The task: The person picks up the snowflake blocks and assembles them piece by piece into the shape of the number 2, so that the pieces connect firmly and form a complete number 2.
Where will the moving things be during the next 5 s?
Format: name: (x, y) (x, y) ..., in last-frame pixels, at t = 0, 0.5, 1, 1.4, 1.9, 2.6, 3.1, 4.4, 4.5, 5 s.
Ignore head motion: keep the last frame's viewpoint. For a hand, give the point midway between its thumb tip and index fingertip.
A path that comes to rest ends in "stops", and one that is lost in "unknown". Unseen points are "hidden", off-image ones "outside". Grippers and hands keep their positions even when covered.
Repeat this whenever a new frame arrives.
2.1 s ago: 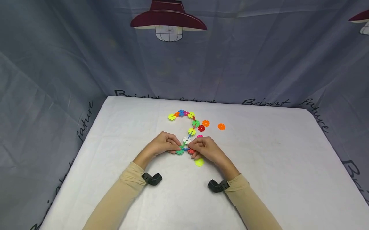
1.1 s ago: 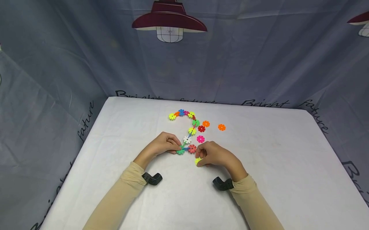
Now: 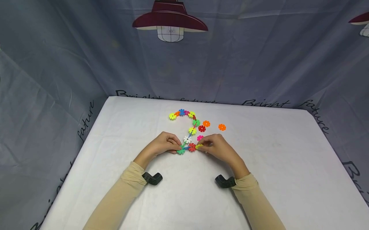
yellow snowflake block: (199, 147) (199, 145) (200, 145) (200, 145) (199, 146) (198, 140) stops
right hand: (202, 149) (202, 148) (202, 148) (202, 149) (201, 149) (201, 143) stops

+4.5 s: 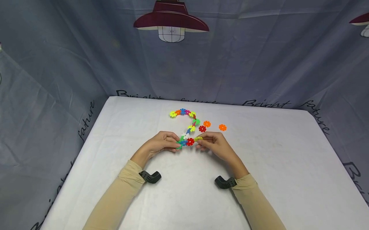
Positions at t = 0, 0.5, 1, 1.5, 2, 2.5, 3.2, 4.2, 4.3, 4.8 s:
yellow snowflake block: (198, 139) (198, 139) (197, 141) (196, 142) (196, 142) (197, 146) (197, 145) (195, 145) (195, 146) (191, 147)
red snowflake block: (202, 128) (202, 128) (202, 128) (202, 128) (202, 128) (202, 128) (203, 131) (206, 148) (203, 148) (196, 150)
left hand: (183, 145) (183, 145) (183, 145) (183, 146) (183, 146) (184, 146) (184, 147) (185, 145) (186, 143) (192, 147)
right hand: (200, 142) (200, 142) (200, 143) (200, 145) (199, 146) (206, 132) (205, 133) (208, 143) (205, 144) (198, 147)

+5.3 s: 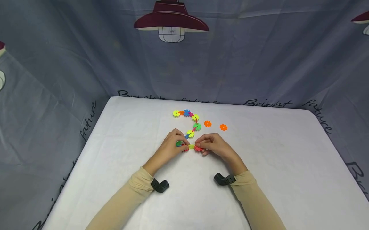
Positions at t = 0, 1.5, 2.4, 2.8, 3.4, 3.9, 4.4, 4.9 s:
pink snowflake block: (201, 139) (201, 139) (201, 139) (202, 140) (202, 140) (201, 148) stops
right hand: (200, 145) (200, 146) (200, 146) (198, 146) (206, 141) (205, 149) stops

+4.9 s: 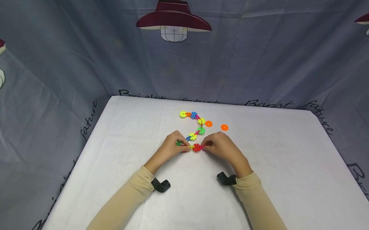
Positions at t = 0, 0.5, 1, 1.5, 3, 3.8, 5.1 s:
orange snowflake block: (224, 127) (224, 127) (224, 127) hidden (210, 145) stops
left hand: (194, 148) (193, 148) (193, 148) (193, 148) (193, 148) (193, 148) (203, 150)
right hand: (205, 149) (204, 149) (212, 134) (224, 131) (214, 147) stops

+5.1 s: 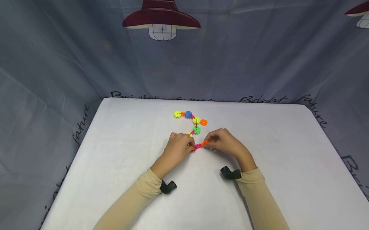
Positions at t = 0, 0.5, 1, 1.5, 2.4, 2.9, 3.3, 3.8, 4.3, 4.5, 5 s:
left hand: (198, 149) (199, 148) (199, 148) (185, 142) (176, 150) (177, 147) (178, 146) (178, 145) (179, 145) (181, 142) (181, 146)
right hand: (208, 146) (208, 144) (208, 146) (209, 146) (194, 136) (184, 142) (184, 143) (185, 142) (185, 142) (188, 137) (185, 141)

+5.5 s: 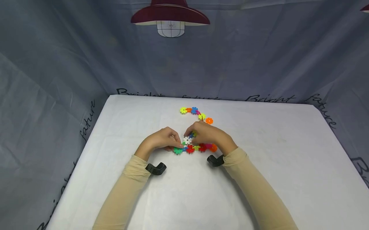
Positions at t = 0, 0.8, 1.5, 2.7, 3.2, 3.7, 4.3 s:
orange snowflake block: (209, 121) (209, 121) (209, 121) (209, 121) (209, 121) (209, 121) (217, 129)
left hand: (185, 147) (187, 146) (187, 139) (213, 149) stops
right hand: (191, 141) (193, 139) (221, 145) (222, 146) (220, 146) (220, 127) (221, 131)

